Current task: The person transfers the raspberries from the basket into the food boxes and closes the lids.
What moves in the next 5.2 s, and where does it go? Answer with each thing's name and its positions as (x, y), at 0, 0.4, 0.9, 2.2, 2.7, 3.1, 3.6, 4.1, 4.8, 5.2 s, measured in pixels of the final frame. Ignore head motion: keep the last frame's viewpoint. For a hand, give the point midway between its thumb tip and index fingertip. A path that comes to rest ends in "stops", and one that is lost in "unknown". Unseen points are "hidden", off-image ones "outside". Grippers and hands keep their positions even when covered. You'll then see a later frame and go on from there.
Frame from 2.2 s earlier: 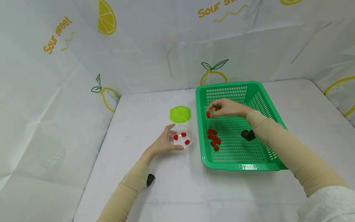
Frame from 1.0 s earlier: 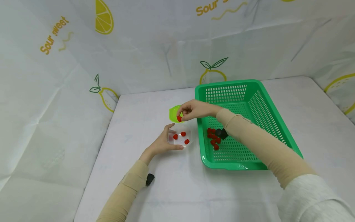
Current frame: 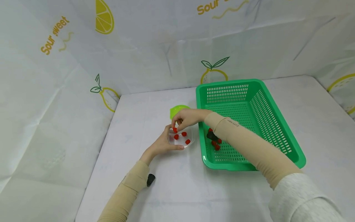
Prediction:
red raspberry: (175, 130) (176, 131) (179, 133) (178, 145) stops
right hand: (179, 130) (180, 132) (182, 132) (184, 125) (196, 116) (211, 114) (217, 118) (220, 127) (219, 131) (219, 127)

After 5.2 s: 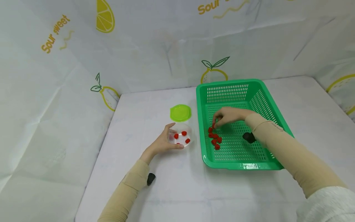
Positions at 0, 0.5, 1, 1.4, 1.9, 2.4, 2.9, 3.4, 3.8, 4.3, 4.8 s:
red raspberry: (214, 126) (210, 117) (197, 118) (188, 122) (186, 127) (186, 129) (185, 137) stops
right hand: (219, 127) (216, 117) (203, 119) (193, 123) (191, 127) (190, 130) (190, 128) (189, 123) (198, 114) (213, 116) (216, 126)

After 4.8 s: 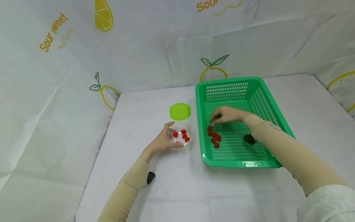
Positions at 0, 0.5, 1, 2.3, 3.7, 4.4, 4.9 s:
red raspberry: (210, 128) (209, 128) (210, 129) (210, 119) (178, 118) (175, 128) (177, 130)
right hand: (216, 125) (214, 129) (215, 129) (216, 119) (183, 117) (179, 128) (181, 131)

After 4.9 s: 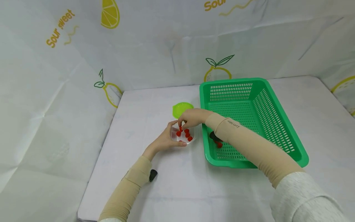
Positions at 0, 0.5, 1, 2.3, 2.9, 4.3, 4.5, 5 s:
red raspberry: (222, 138) (222, 138) (222, 138) (222, 138) (222, 138) (224, 138) (224, 137) (221, 127)
right hand: (185, 130) (186, 129) (186, 128) (208, 119) (222, 131) (230, 139) (230, 137) (227, 127)

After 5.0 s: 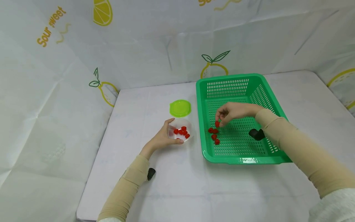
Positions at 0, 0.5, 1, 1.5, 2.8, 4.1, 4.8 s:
red raspberry: (217, 124) (203, 114) (186, 116) (177, 122) (179, 127) stops
right hand: (224, 124) (210, 114) (192, 116) (181, 122) (184, 124) (206, 115) (220, 126)

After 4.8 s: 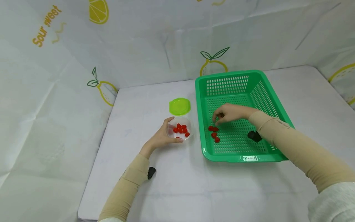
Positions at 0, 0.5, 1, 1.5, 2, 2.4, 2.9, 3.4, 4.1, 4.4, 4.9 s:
red raspberry: (215, 129) (215, 129) (215, 130) (215, 122) (199, 112) (183, 118) (178, 123) (181, 127) stops
right hand: (220, 124) (220, 129) (221, 130) (221, 122) (206, 112) (189, 118) (183, 123) (183, 123) (182, 122) (185, 121) (203, 115)

